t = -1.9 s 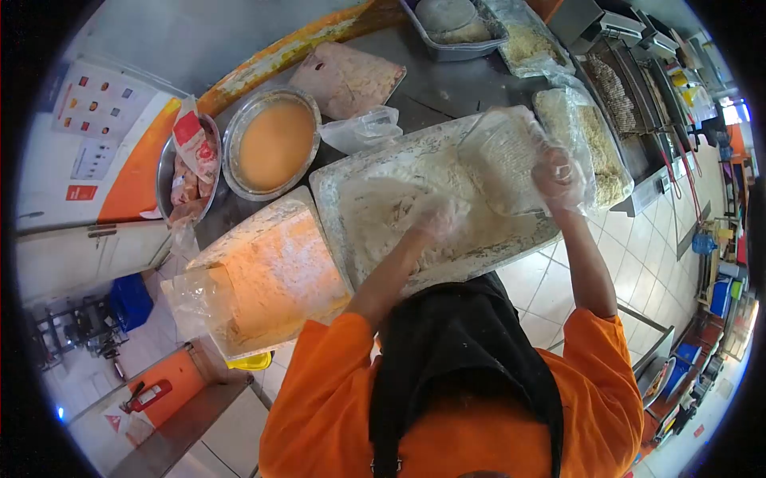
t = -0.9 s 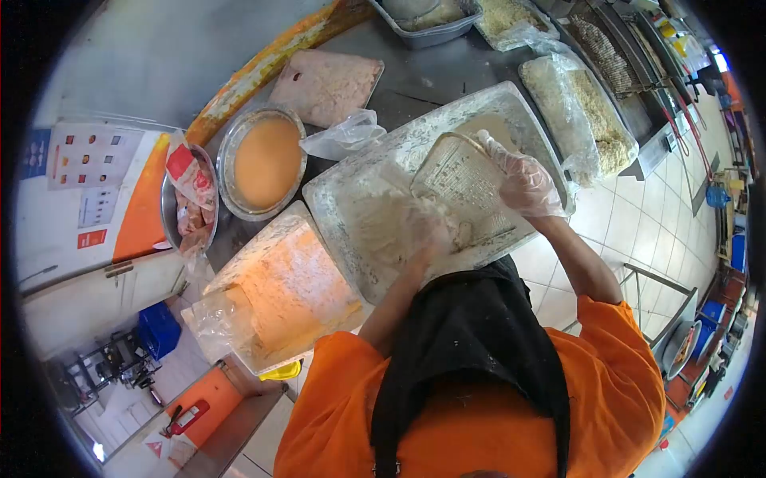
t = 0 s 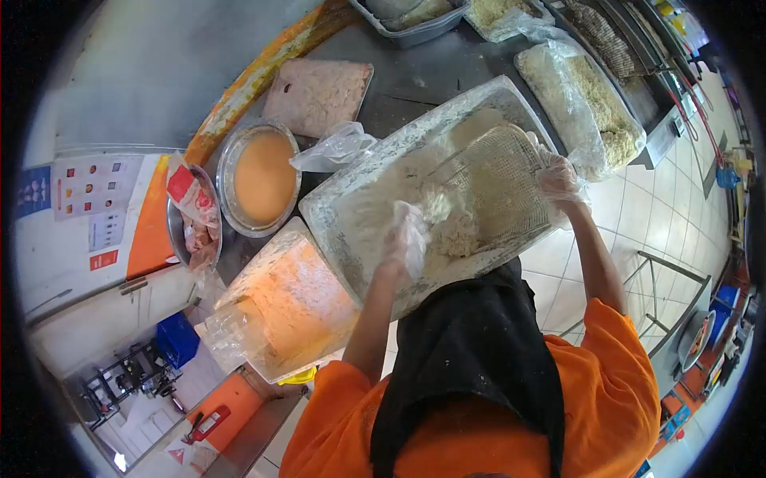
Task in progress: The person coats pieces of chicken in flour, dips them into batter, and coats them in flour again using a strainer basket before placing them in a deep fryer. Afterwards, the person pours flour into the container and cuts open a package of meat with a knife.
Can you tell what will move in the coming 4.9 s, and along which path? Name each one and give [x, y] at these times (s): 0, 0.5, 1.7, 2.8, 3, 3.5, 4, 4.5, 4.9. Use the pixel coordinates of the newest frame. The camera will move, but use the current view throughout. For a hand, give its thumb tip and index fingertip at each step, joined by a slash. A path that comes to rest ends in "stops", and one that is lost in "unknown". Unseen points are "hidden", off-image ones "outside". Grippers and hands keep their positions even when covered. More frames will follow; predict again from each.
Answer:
wire mesh strainer basket: [491, 191] [489, 192] [487, 192] [477, 194] [436, 199] [468, 185] [423, 199] [467, 181] [467, 181]
batch of floured chicken pieces: [448, 221] [451, 214] [457, 214] [454, 211] [407, 226] [439, 205] [439, 197] [433, 205] [442, 201]
left hand: [409, 209]/[409, 212] [444, 236]/[439, 241] [453, 248]/[452, 251] [386, 206]/[403, 218] [354, 215]/[388, 214] [364, 235]/[383, 218] [363, 236]/[378, 223] [379, 230]/[393, 218] [381, 220]/[400, 211]
right hand: [539, 169]/[533, 146] [539, 173]/[533, 149] [542, 173]/[535, 154] [525, 175]/[519, 156] [501, 172]/[492, 153] [499, 163]/[496, 162] [490, 175]/[489, 164] [504, 161]/[499, 156] [521, 162]/[516, 149]

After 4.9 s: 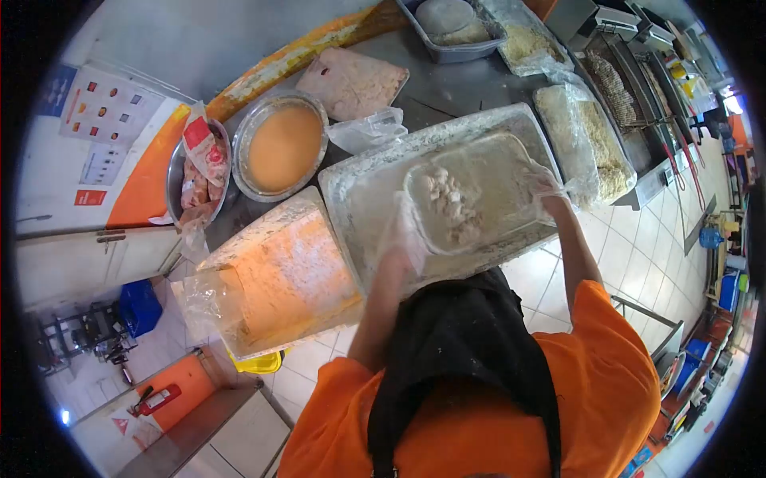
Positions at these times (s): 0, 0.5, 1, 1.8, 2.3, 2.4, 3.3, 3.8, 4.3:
wire mesh strainer basket: [472, 192] [583, 128] [669, 77] [667, 50] [648, 60] [616, 62] [496, 185] stops
batch of floured chicken pieces: [449, 203] [551, 129] [651, 79] hidden hidden hidden [625, 87] [625, 87] [646, 92]
left hand: [397, 204]/[413, 202] [381, 198]/[399, 196] [456, 211]/[463, 210] [461, 220]/[467, 211] [446, 240]/[457, 224] [448, 233]/[457, 218] [456, 304]/[462, 282] [548, 216]/[529, 201] [565, 187]/[540, 174]
right hand: [527, 178]/[524, 167] [643, 143]/[636, 129] [696, 88]/[697, 83] unknown

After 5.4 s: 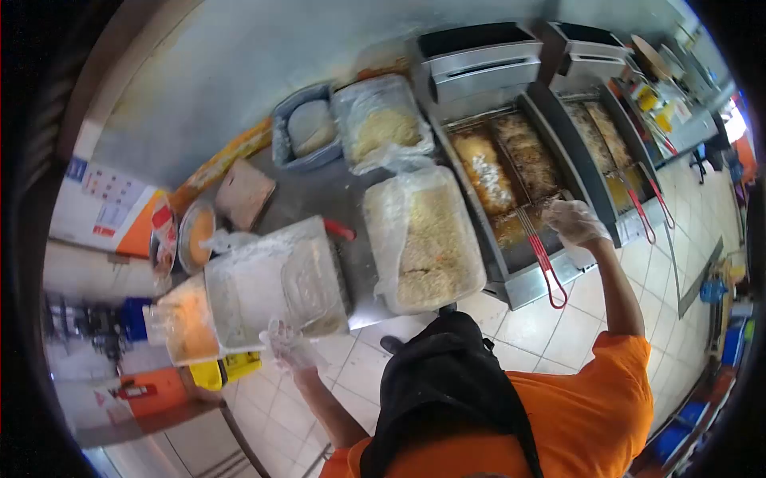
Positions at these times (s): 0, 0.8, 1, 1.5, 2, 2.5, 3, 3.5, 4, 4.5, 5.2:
wire mesh strainer basket: [311, 284] [308, 274] [309, 287] [313, 262] stops
left hand: [263, 341]/[270, 323] [240, 448]/[240, 436] [235, 448]/[236, 437] [215, 353]/[217, 342] [234, 325]/[238, 322] [204, 312]/[209, 302] [204, 292]/[210, 287] [196, 285]/[199, 287] [201, 283]/[204, 285] [198, 284]/[201, 283] [190, 221]/[191, 213]
right hand: [551, 224]/[557, 218] [317, 266]/[319, 258] [296, 269]/[297, 255] [258, 327]/[262, 323] [258, 291]/[258, 280] [227, 287]/[229, 278] [226, 259]/[238, 252] [220, 197]/[227, 188] [222, 193]/[226, 188] [221, 195]/[224, 187] [313, 217]/[320, 208]

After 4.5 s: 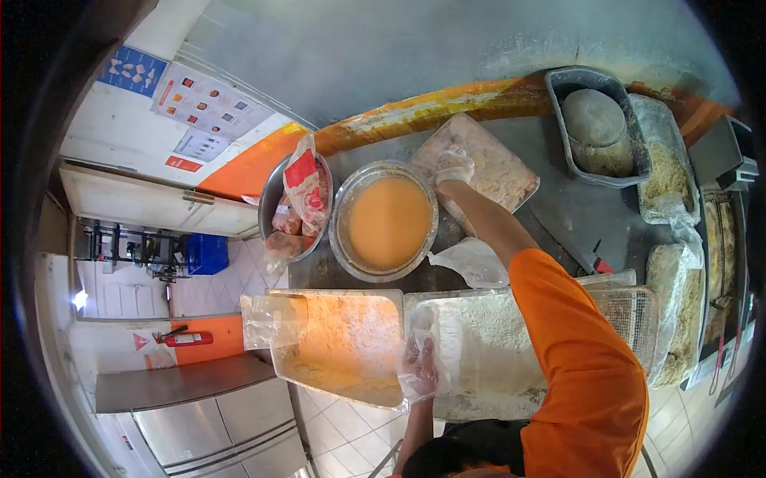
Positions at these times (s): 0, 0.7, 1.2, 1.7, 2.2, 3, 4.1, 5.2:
large knife with red handle: [577, 246] [577, 246] [574, 240] [571, 229] [534, 181] [472, 163] [490, 176] [495, 188]
left hand: [426, 339]/[425, 332] [445, 226]/[443, 206] [456, 154]/[451, 154] [447, 153]/[448, 149] [436, 161]/[441, 154] [437, 163]/[440, 157] [452, 154]/[454, 152] [457, 166]/[454, 165]
right hand: [443, 168]/[448, 155] [589, 254]/[594, 242] [599, 268]/[606, 261] [615, 255]/[616, 250] [568, 202]/[574, 198] [489, 193]/[489, 187] [517, 213]/[518, 207] [520, 225]/[521, 221]

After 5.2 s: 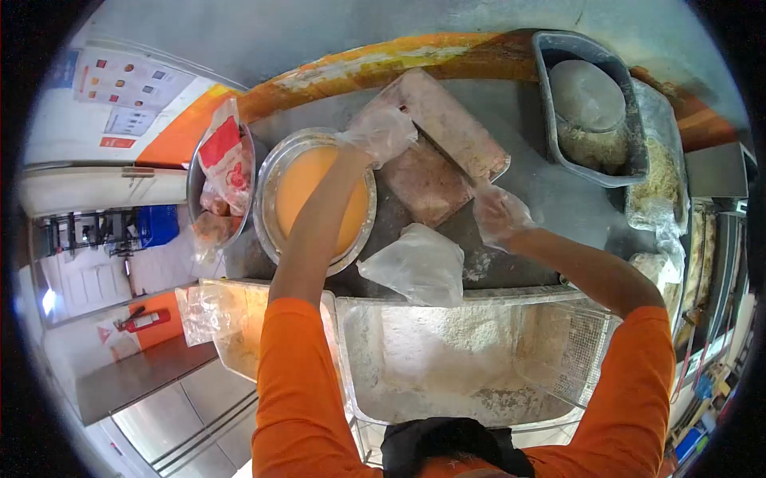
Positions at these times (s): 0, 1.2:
large knife with red handle: [452, 164] [565, 221]
left hand: [406, 135]/[403, 133] [397, 176]/[403, 152]
right hand: [481, 213]/[482, 207] [588, 230]/[590, 226]

